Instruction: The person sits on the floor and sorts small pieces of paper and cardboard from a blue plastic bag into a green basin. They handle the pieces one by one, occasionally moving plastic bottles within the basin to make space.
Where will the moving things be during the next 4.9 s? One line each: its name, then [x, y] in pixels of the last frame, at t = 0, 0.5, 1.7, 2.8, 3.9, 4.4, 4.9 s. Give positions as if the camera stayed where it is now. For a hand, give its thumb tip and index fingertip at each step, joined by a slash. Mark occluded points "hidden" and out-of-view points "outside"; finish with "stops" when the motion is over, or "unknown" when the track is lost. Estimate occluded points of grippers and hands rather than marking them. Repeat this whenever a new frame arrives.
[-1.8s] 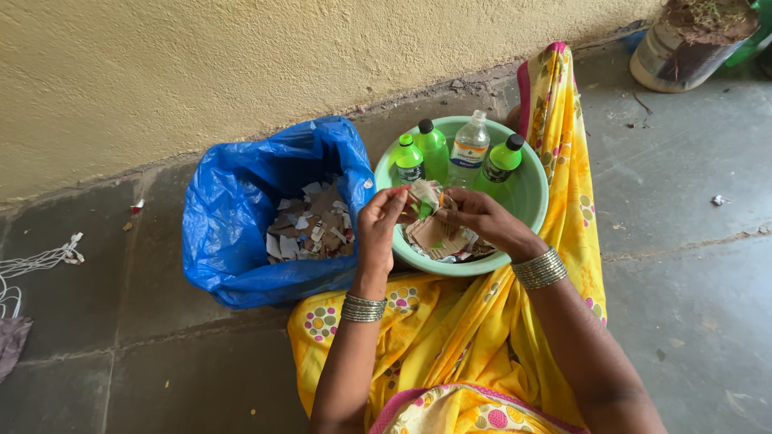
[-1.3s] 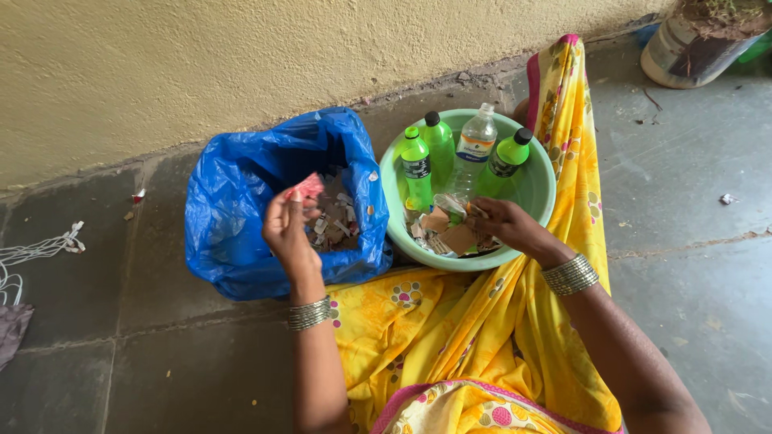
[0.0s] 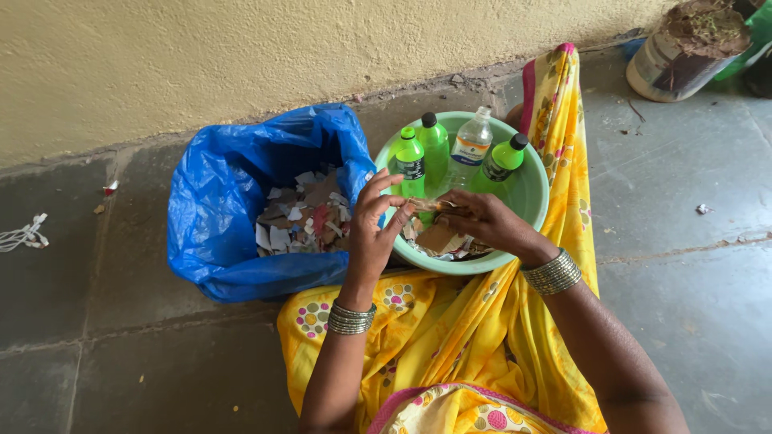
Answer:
corrugated cardboard strip: [426, 205] [413, 192] hidden hidden hidden hidden hidden
large brown cardboard piece: [437, 237] [456, 228] [447, 217] [430, 224] [439, 224] [448, 236] [439, 246]
left hand: [412, 206]/[407, 206] [386, 201]/[386, 199] [341, 206]/[321, 195] [415, 237]/[396, 212] [449, 255]/[418, 205] [433, 258]/[436, 217] [446, 256]/[450, 246]
right hand: [448, 224]/[438, 206] [462, 212]/[457, 206] [460, 212]/[455, 200] [449, 227]/[440, 224] [443, 231]/[439, 232] [445, 239]/[440, 241] [449, 249]/[437, 249]

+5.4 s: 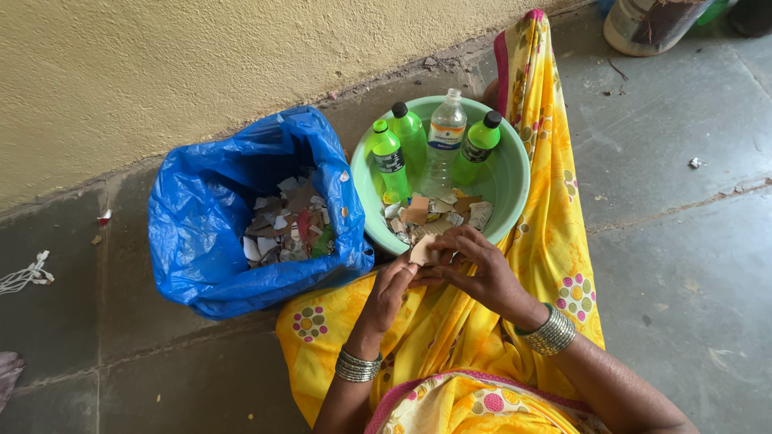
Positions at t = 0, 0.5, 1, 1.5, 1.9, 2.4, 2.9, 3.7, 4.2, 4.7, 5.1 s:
large brown cardboard piece: [423, 251] [429, 256] [429, 258] [433, 258] [439, 260] [426, 262] [272, 245] hidden hidden hidden hidden
ridged tan cardboard piece: [434, 228] [434, 228] [434, 228] [434, 228] [434, 228] [434, 228] [434, 228] [378, 234] hidden hidden hidden
small orange-brown cardboard piece: [415, 210] [415, 210] [415, 210] [415, 210] [415, 210] [415, 210] [415, 210] [415, 210] [415, 210] [388, 227] [299, 218]
left hand: [412, 265]/[433, 253] [427, 276]/[422, 249] [428, 279]/[418, 244] [423, 283]/[421, 244] [435, 279]/[432, 252] [427, 276]/[424, 253] [265, 250]/[244, 229] [375, 238]/[368, 227] [287, 243]/[262, 231] [378, 250]/[357, 226] [297, 233]/[290, 238]
right hand: [442, 273]/[435, 245] [441, 273]/[435, 258] [439, 273]/[435, 261] [444, 269]/[437, 263] [445, 271]/[442, 264] [437, 265]/[429, 259] [442, 222]/[428, 215] [414, 230]/[407, 213] [420, 209]/[405, 196] [403, 225]/[403, 219] [441, 208]/[434, 211]

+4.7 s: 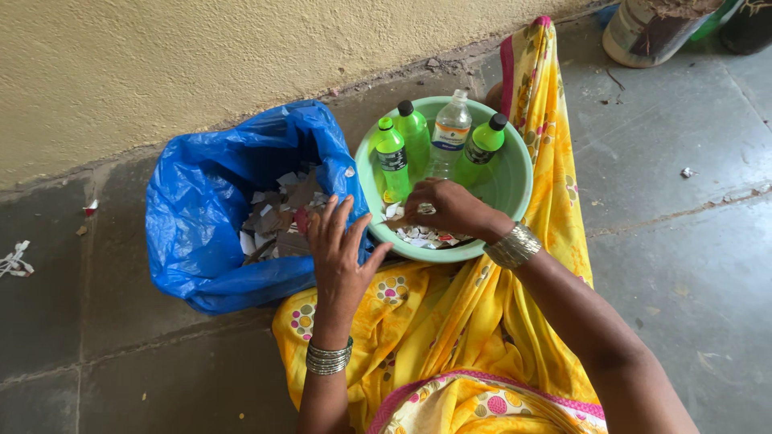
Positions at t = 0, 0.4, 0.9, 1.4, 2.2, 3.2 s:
small orange-brown cardboard piece: [399, 222] [311, 210] hidden hidden hidden hidden
white and yellow paper scrap: hidden hidden [423, 230] [355, 222] [245, 214] [212, 218]
left hand: [388, 245]/[368, 220] [305, 226]/[298, 231] [401, 255]/[378, 230] [344, 233]/[337, 232] [277, 235]/[250, 226] [394, 224]/[383, 216]
right hand: [411, 221]/[411, 216] [447, 206]/[439, 209] [431, 224]/[416, 223] [429, 212]/[416, 204] [433, 226]/[448, 219] [429, 220]/[405, 214]

